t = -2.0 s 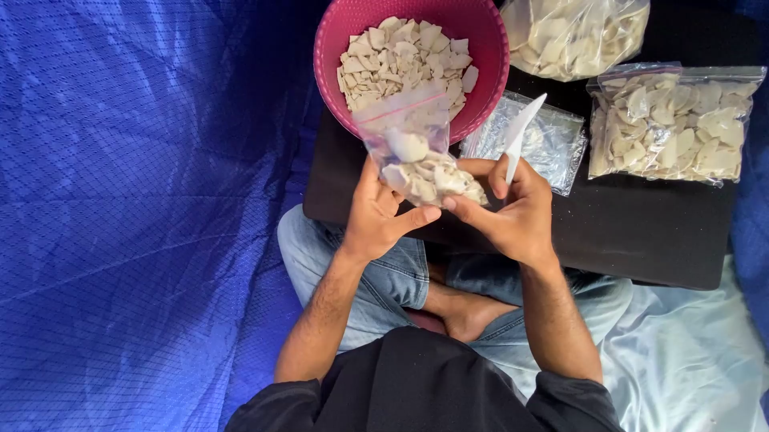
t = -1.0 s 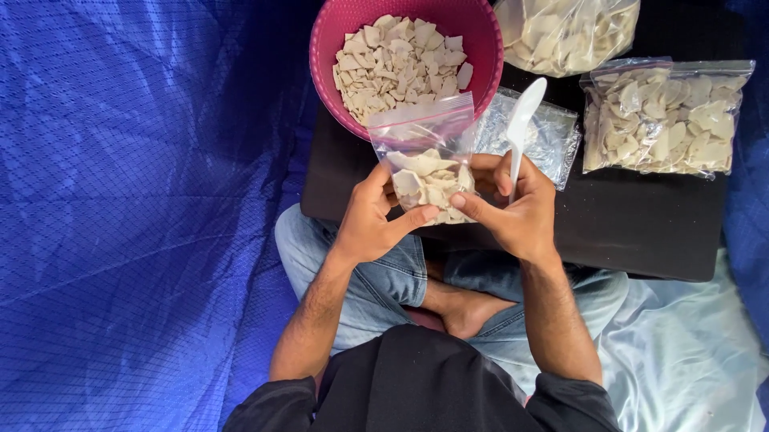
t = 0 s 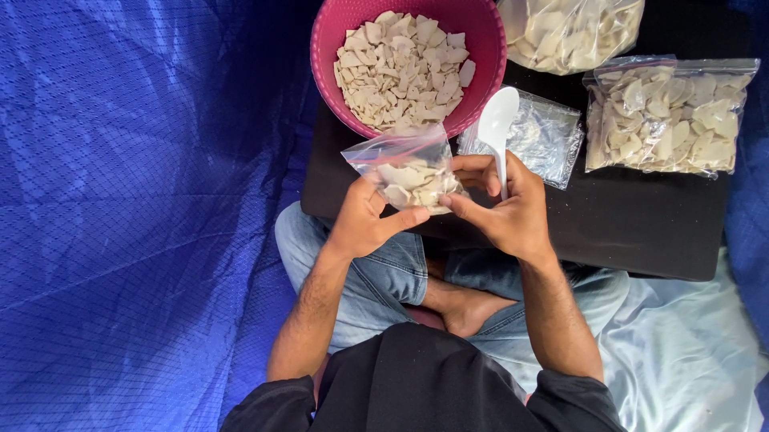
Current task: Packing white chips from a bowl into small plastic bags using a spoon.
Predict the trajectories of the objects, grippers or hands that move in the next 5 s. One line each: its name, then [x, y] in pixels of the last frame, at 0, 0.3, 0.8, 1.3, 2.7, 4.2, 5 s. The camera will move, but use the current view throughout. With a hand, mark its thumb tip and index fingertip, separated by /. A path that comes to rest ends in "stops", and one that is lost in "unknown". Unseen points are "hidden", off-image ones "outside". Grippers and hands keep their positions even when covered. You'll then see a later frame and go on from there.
small clear zip bag of white chips: [408, 170] [408, 172] [402, 175] [384, 172] [356, 182] [354, 179] [339, 181]
white plastic spoon: [499, 140] [494, 134] [478, 137] [451, 77] [436, 97] [428, 94] [424, 97]
left hand: [431, 219]/[421, 170] [421, 202]/[407, 160] [421, 208]/[405, 166] [381, 175]/[366, 145] [348, 201]/[343, 193] [341, 196]/[342, 186] [333, 200]/[328, 189]
right hand: [445, 197]/[493, 196] [454, 188]/[496, 192] [433, 182]/[478, 191] [473, 92]/[475, 81] [449, 93]/[451, 84] [440, 89]/[445, 85] [445, 98]/[446, 84]

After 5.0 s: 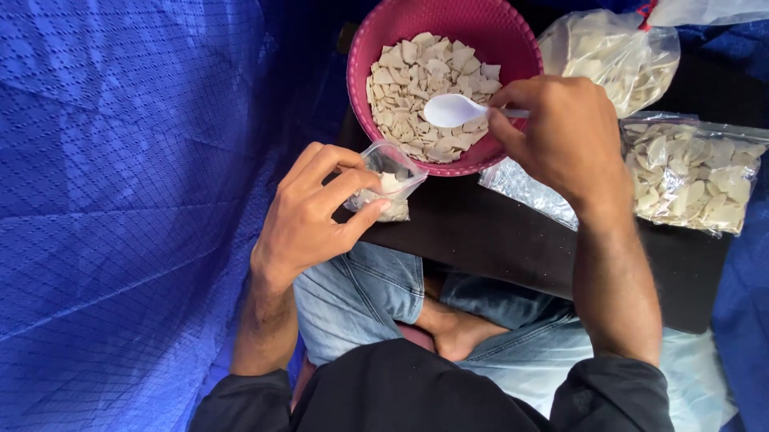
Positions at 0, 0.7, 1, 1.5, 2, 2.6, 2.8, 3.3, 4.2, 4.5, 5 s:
small clear zip bag of white chips: [388, 181] [380, 177] [386, 171] [381, 164] [383, 163] [379, 164] [378, 165] [385, 163] [374, 172] [380, 169] [378, 149]
white plastic spoon: [479, 112] [461, 112] [464, 118] [451, 102] [463, 105] [461, 102] [451, 107] [477, 100] [455, 106] [475, 97] [455, 108]
left hand: [378, 199]/[378, 187] [371, 198]/[374, 191] [385, 186]/[386, 179] [377, 179]/[383, 171] [379, 179]/[387, 170] [373, 183]/[375, 177] [373, 187]/[376, 179] [378, 179]/[384, 173] [410, 197]/[394, 184] [403, 192]/[399, 184] [391, 175]/[388, 168]
right hand: [500, 117]/[504, 104] [482, 115]/[478, 108] [485, 124]/[483, 107] [467, 98]/[474, 104] [485, 106]/[481, 95] [480, 102]/[485, 102] [467, 105]/[468, 104] [498, 100]/[501, 84] [472, 106]/[473, 103] [495, 98]/[497, 85] [473, 108]/[476, 105]

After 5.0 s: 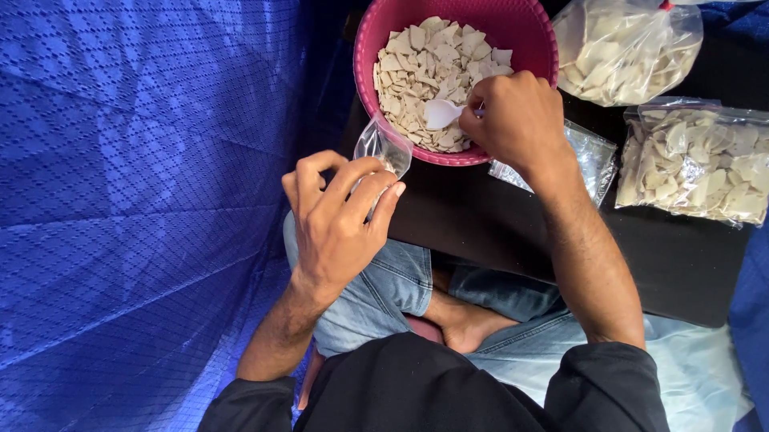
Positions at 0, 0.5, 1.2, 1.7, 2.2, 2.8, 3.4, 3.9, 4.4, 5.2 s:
small clear zip bag of white chips: [382, 156] [385, 158] [385, 157] [387, 155] [382, 162] [383, 163] [389, 158] [426, 187] [547, 224] [562, 191]
white plastic spoon: [460, 112] [466, 118] [469, 128] [466, 127] [440, 104] [459, 124] [464, 121] [474, 116] [504, 116] [504, 116]
left hand: [395, 182]/[393, 176] [397, 187]/[398, 184] [396, 190]/[399, 187] [396, 189]/[401, 188] [393, 187]/[392, 186] [392, 190]/[393, 189] [405, 185]/[405, 181] [395, 178]/[390, 173] [535, 269]/[509, 169] [558, 227]/[564, 181]
right hand: [478, 112]/[481, 108] [486, 122]/[485, 114] [486, 129]/[486, 115] [485, 131]/[486, 114] [458, 106]/[463, 100] [480, 128]/[479, 118] [483, 131]/[489, 113] [484, 122]/[498, 98] [502, 267]/[514, 242] [594, 218]/[599, 198]

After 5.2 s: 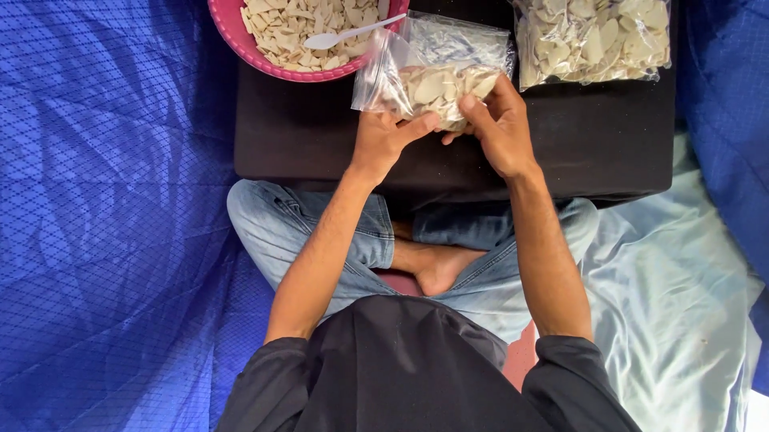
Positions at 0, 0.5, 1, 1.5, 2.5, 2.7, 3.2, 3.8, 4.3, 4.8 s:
small clear zip bag of white chips: [423, 88] [429, 87] [431, 88] [427, 102] [447, 127] [472, 104] [465, 108] [465, 114] [458, 118] [446, 127]
left hand: [432, 124]/[420, 77] [436, 132]/[414, 79] [435, 131]/[418, 79] [427, 127]/[404, 70] [421, 124]/[417, 94] [454, 168]/[433, 90] [426, 132]/[416, 91] [424, 129]/[418, 85] [421, 129]/[415, 87] [430, 145]/[413, 100]
right hand: [463, 102]/[463, 82] [432, 146]/[448, 111] [434, 142]/[439, 125] [444, 140]/[450, 147] [433, 165]/[443, 123] [459, 143]/[469, 121] [458, 137]/[481, 92] [458, 137]/[490, 88] [459, 137]/[476, 104] [446, 155]/[467, 104]

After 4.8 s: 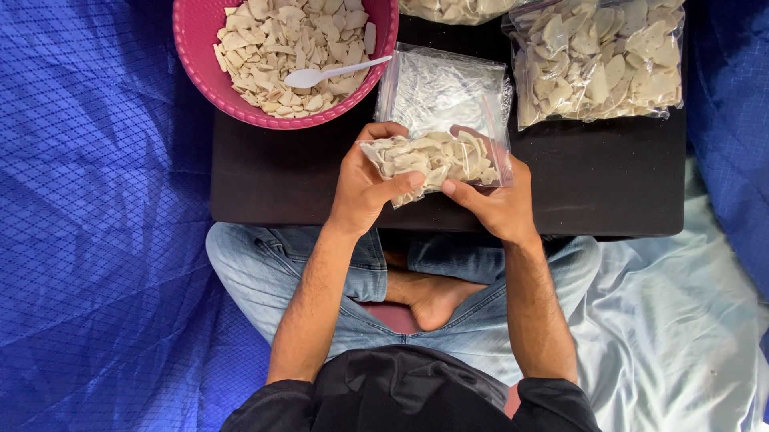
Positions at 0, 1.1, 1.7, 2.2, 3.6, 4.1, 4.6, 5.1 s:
small clear zip bag of white chips: [439, 161] [452, 151] [415, 153] [402, 140] [416, 163] [413, 162] [415, 169] [420, 156]
left hand: [423, 181]/[405, 133] [440, 213]/[422, 138] [436, 203]/[417, 142] [424, 192]/[402, 144] [430, 207]/[421, 146] [434, 205]/[423, 141] [426, 207]/[427, 165] [420, 189]/[410, 146]
right hand: [440, 189]/[460, 137] [465, 173]/[471, 163] [444, 180]/[450, 161] [439, 190]/[462, 154] [449, 191]/[462, 162] [455, 190]/[467, 171] [454, 187]/[476, 179] [455, 188]/[462, 190]

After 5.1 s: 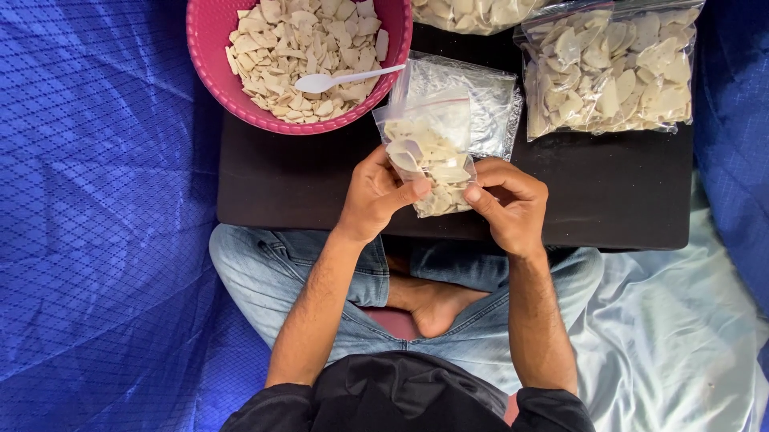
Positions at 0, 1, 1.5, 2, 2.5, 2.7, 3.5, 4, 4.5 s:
small clear zip bag of white chips: [429, 157] [443, 161] [438, 163] [447, 157] [438, 163] [433, 170] [407, 161] [301, 170] [278, 222]
white plastic spoon: [347, 77] [347, 77] [347, 77] [347, 77] [347, 77] [347, 77] [347, 77] [347, 77] [336, 101]
left hand: [429, 191]/[419, 147] [429, 184]/[423, 148] [441, 197]/[429, 145] [433, 190]/[427, 146] [435, 192]/[428, 153] [442, 203]/[433, 151] [423, 181]/[387, 129] [333, 203]/[313, 159] [275, 241]/[277, 199]
right hand: [464, 189]/[470, 192] [466, 190]/[480, 180] [472, 183]/[480, 178] [477, 184]/[486, 179] [465, 186]/[478, 178] [465, 186]/[482, 181] [421, 198]/[429, 200] [304, 272]/[303, 258] [333, 106]/[336, 100]

